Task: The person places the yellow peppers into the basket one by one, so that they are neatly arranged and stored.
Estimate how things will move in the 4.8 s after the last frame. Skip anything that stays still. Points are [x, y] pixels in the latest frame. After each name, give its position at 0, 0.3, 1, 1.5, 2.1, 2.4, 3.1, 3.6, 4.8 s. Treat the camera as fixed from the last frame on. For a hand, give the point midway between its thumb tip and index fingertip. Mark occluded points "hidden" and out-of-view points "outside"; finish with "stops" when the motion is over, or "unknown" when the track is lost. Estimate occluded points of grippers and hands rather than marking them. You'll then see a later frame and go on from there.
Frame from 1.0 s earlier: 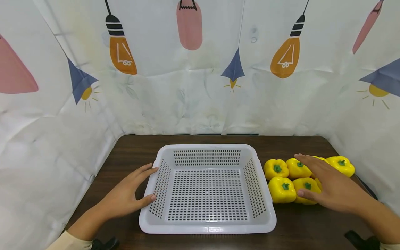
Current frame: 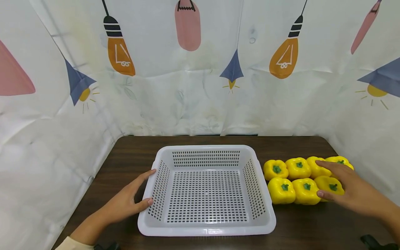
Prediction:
yellow bell pepper: [329, 187] [329, 187] [329, 187] [329, 187] [331, 189] [330, 188] [337, 180] [331, 170] [302, 157]
right hand: [313, 177] [323, 180] [326, 187] [327, 189] [329, 189] [329, 189] [339, 177] [329, 169] [301, 155]

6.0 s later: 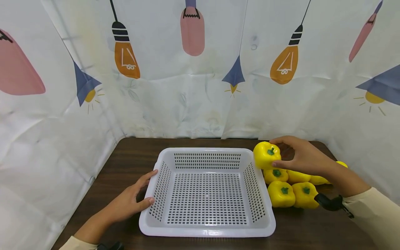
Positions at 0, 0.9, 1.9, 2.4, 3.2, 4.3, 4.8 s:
yellow bell pepper: [267, 156] [248, 155] [229, 153] [220, 153] [206, 157] [190, 164] [185, 166]
right hand: [267, 155] [245, 154] [226, 153] [217, 153] [202, 157] [185, 164] [180, 165]

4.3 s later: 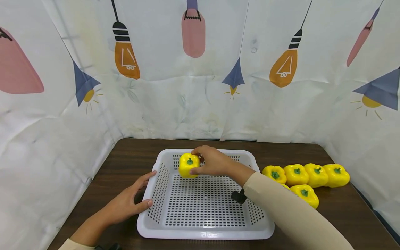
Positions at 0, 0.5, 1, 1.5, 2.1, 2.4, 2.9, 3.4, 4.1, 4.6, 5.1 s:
yellow bell pepper: [189, 165] [184, 167] [181, 169] [178, 170] stops
right hand: [184, 165] [179, 167] [174, 168] [172, 170] [171, 172] [172, 171] [179, 165] [189, 161] [210, 160] [227, 161] [244, 165]

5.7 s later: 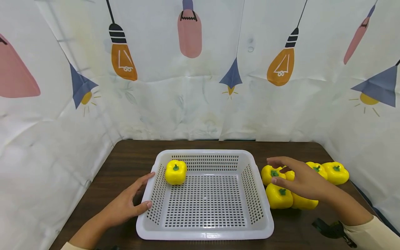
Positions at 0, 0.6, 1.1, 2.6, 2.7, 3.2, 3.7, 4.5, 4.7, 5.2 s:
yellow bell pepper: [304, 201] [304, 201] [304, 201] [305, 193] [305, 191] [303, 179] [292, 173] [271, 167] [265, 165] [252, 165]
right hand: [265, 173] [288, 179] [297, 184] [306, 191] [307, 189] [303, 177] [292, 170] [271, 165] [264, 164] [249, 163]

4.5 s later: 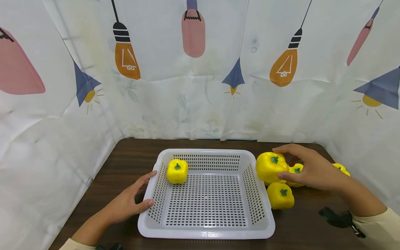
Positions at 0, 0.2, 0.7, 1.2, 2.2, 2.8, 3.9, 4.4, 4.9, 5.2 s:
yellow bell pepper: [272, 167] [266, 166] [252, 165] [240, 164] [218, 166] [208, 169] [191, 178] [185, 182] [181, 184] [180, 186]
right hand: [272, 165] [265, 164] [250, 164] [237, 162] [215, 165] [203, 168] [184, 177] [178, 181] [174, 184] [173, 185]

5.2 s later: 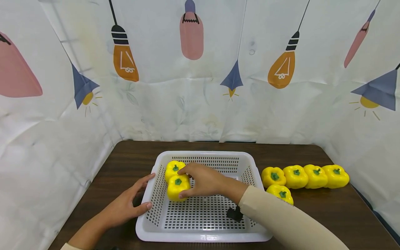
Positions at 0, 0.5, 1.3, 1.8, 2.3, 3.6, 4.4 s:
right hand: [172, 187] [167, 190] [165, 192] [167, 191] [177, 184] [227, 173] [267, 182]

